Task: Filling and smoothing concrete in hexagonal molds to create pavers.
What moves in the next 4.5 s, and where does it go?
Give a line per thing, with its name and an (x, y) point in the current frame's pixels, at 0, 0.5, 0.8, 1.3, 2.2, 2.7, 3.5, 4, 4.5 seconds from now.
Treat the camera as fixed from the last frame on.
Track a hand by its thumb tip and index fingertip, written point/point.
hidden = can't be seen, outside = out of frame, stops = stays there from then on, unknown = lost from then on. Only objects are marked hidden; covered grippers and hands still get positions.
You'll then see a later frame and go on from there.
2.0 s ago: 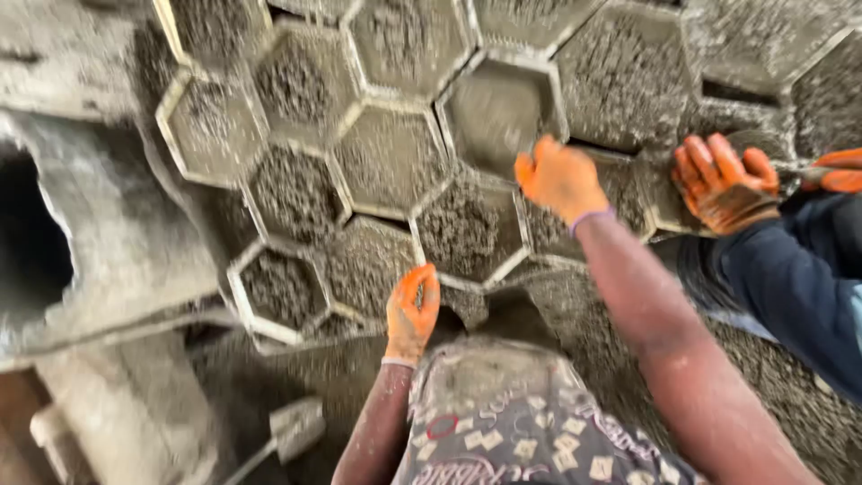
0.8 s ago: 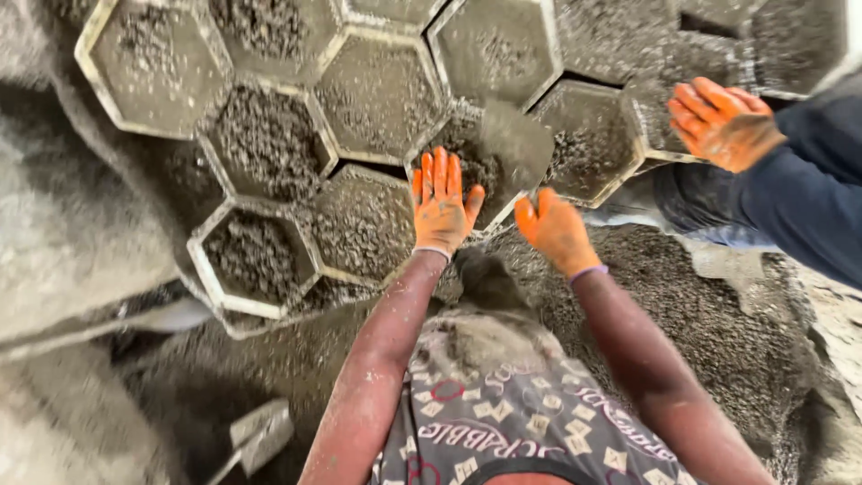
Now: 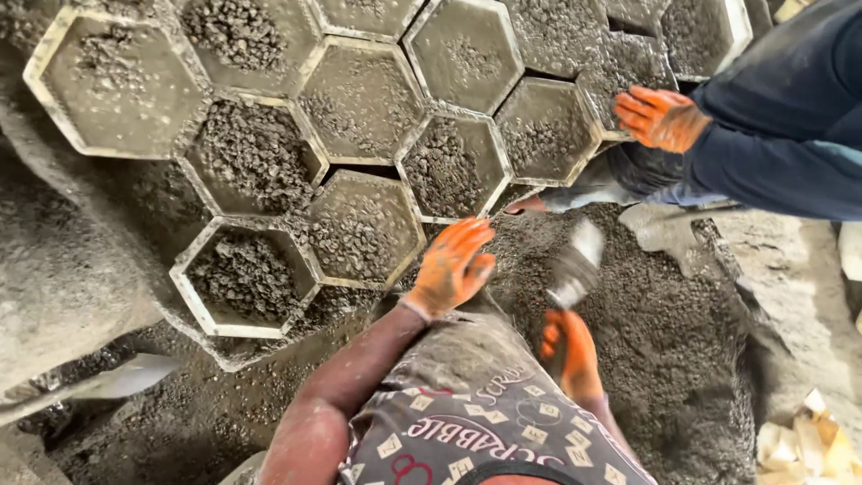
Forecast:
metal trowel: (575, 269) (506, 183) (527, 113) (492, 162) (482, 181) (622, 204) (631, 209) (681, 151) (597, 84)
hexagonal mold with smooth concrete: (545, 131) (545, 131) (545, 131) (545, 131) (545, 131) (545, 131) (575, 169) (603, 179) (430, 95)
left hand: (492, 260)/(490, 232) (455, 247)/(449, 229) (440, 242)/(433, 226) (427, 225)/(419, 209) (430, 238)/(421, 223) (552, 216)/(544, 224) (549, 221)/(546, 226) (556, 224)/(541, 223) (425, 165)/(419, 161)
right hand: (570, 312)/(553, 315) (514, 224)/(519, 244) (544, 146)/(555, 165) (509, 203)/(520, 210) (502, 216)/(511, 228) (606, 245)/(604, 248) (650, 254)/(646, 249) (686, 213)/(677, 204) (612, 147)/(615, 131)

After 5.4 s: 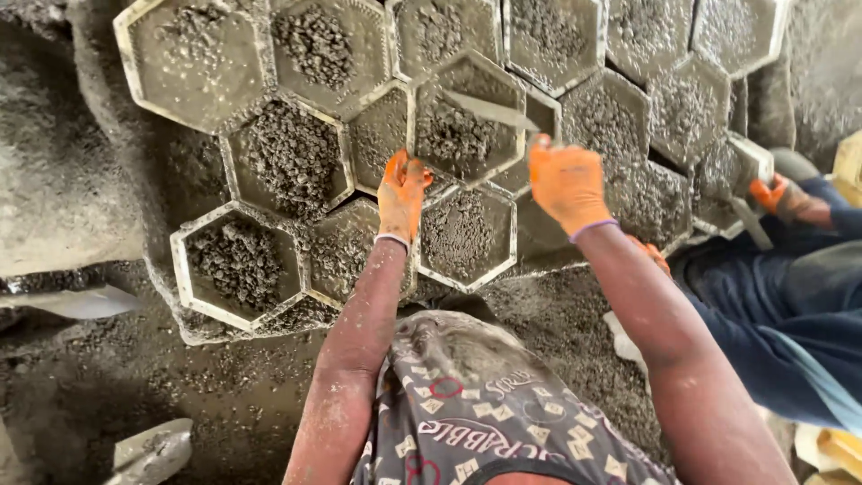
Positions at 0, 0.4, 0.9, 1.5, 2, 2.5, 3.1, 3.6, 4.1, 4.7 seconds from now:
metal trowel: (493, 113) (539, 133) (487, 145) (474, 119) (565, 189) (713, 231) (693, 231) (618, 275) (494, 231) (421, 197)
hexagonal mold with smooth concrete: (469, 119) (472, 134) (384, 176) stops
hexagonal mold with gravelly concrete: (649, 205) (649, 205) (649, 205) (649, 205) (649, 205) (649, 205) (632, 247) (545, 309) (410, 307) (310, 307)
left hand: (423, 163)/(407, 152) (421, 176)/(414, 163) (412, 195)/(405, 180) (492, 217)/(488, 194) (505, 256)/(499, 251) (616, 230)/(601, 202) (584, 236)/(575, 227) (501, 306)/(494, 303) (381, 320)/(369, 310) (307, 294)/(287, 278)
right hand: (540, 162)/(544, 141) (544, 203)/(557, 193) (502, 192)/(501, 203) (487, 168)/(488, 179) (563, 246)/(561, 241) (680, 266)/(684, 275) (655, 268)/(662, 266) (585, 323)/(595, 318) (485, 291)/(496, 279) (435, 258)/(444, 250)

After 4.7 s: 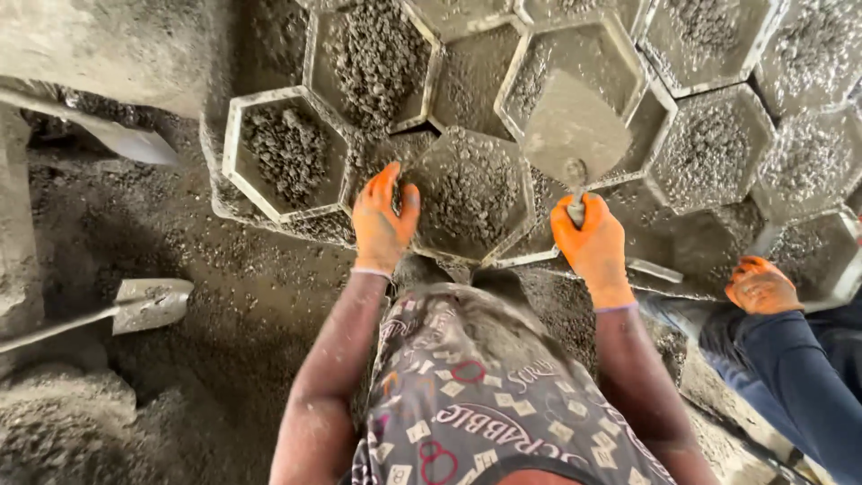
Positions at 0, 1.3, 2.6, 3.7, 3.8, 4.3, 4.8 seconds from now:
metal trowel: (575, 135) (481, 159) (466, 211) (498, 202) (483, 220) (338, 318) (516, 191)
left hand: (411, 189)/(395, 164) (468, 155)/(440, 131) (356, 242)/(341, 230) (483, 239)/(454, 207) (480, 237)/(453, 208) (285, 315)/(256, 310) (371, 275)/(346, 265)
right hand: (560, 203)/(568, 199) (503, 223)/(505, 220) (537, 228)/(523, 208) (508, 271)/(514, 268) (503, 278)/(507, 280) (402, 352)/(399, 331) (536, 258)/(543, 242)

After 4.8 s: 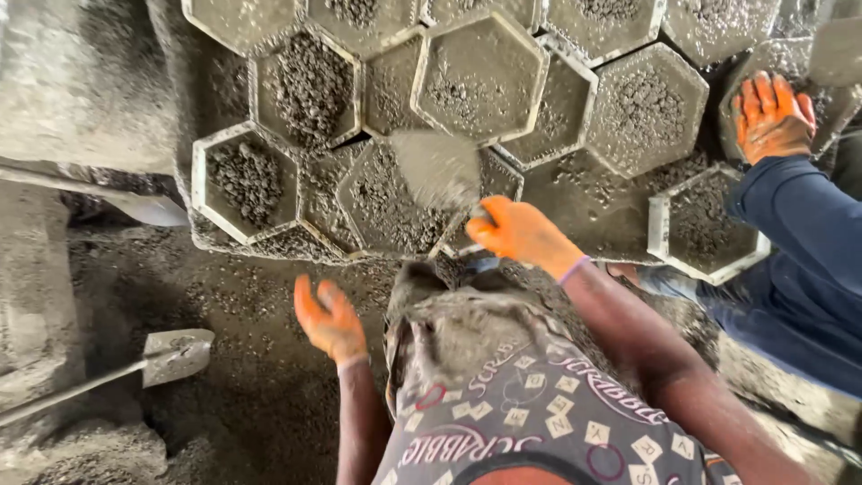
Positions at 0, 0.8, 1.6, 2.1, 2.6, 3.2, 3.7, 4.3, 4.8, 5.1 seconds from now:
metal trowel: (438, 171) (782, 119) (707, 133) outside outside outside outside (693, 101) (648, 120) (650, 118)
left hand: (324, 282)/(302, 278) (678, 155)/(678, 112) (721, 106)/(726, 76) (581, 70)/(579, 37) (575, 137)/(575, 112) (531, 149)/(525, 127) (529, 154)/(523, 128) (519, 160)/(516, 141) (523, 159)/(520, 134) (524, 168)/(526, 147)
right hand: (471, 231)/(480, 216) (734, 166)/(749, 171) (681, 164)/(671, 167) outside outside/(685, 23) (642, 15)/(631, 35) (654, 25)/(643, 51) (670, 136)/(656, 152) (635, 157)/(635, 173) (635, 159)/(637, 177)

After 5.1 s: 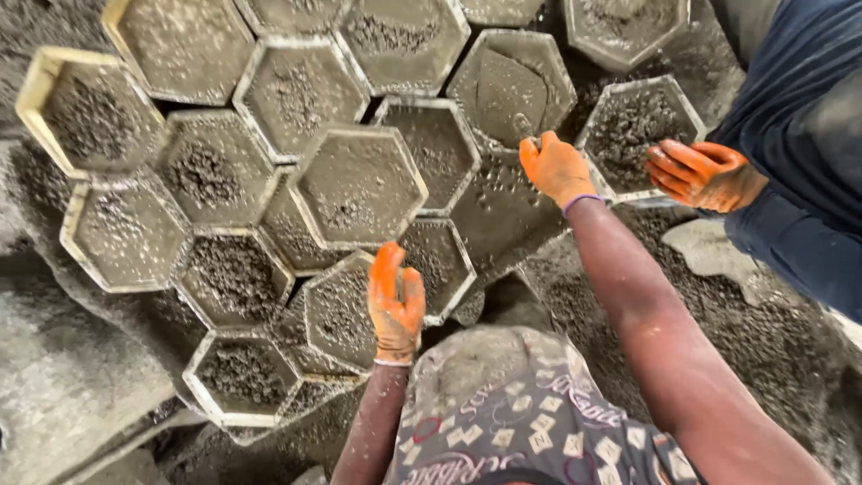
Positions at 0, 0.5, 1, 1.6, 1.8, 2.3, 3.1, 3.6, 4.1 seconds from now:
metal trowel: (510, 97) (546, 113) (526, 177) (648, 363) (605, 221) (520, 59) (384, 107) outside outside
hexagonal mold with smooth concrete: (358, 186) (358, 186) (358, 186) (358, 186) (358, 186) (358, 186) (365, 189) (430, 66) (430, 66)
left hand: (411, 270)/(400, 253) (503, 163)/(481, 129) (517, 198)/(502, 165) (571, 324)/(577, 306) (538, 298)/(537, 278) (363, 262)/(346, 246) (313, 197)/(292, 191) outside outside
right hand: (526, 142)/(546, 147) (542, 162)/(559, 172) (528, 228)/(530, 242) (654, 409)/(666, 414) (612, 274)/(611, 277) (526, 105)/(543, 122) (418, 159)/(429, 148) outside outside

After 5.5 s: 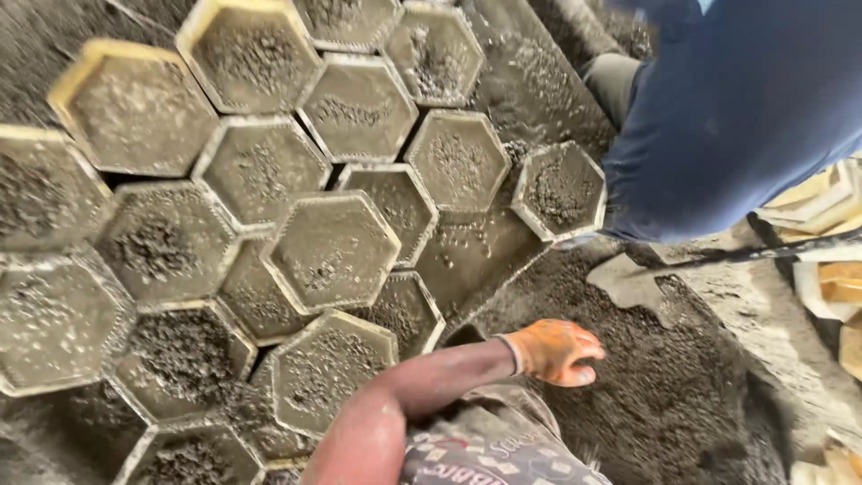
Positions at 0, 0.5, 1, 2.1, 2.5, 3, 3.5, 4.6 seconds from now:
metal trowel: hidden (510, 255) (439, 48) (440, 58) (451, 72) (462, 199) (344, 219) outside
hexagonal mold with smooth concrete: (331, 251) (331, 251) (331, 251) (331, 251) (331, 251) (292, 309) (341, 269) (455, 98)
left hand: (587, 381)/(598, 359) (428, 316)/(418, 294) (367, 294)/(343, 281) (375, 287)/(350, 278) (378, 288)/(354, 277) (286, 327)/(271, 329) (289, 280)/(268, 273) (484, 71)/(468, 45)

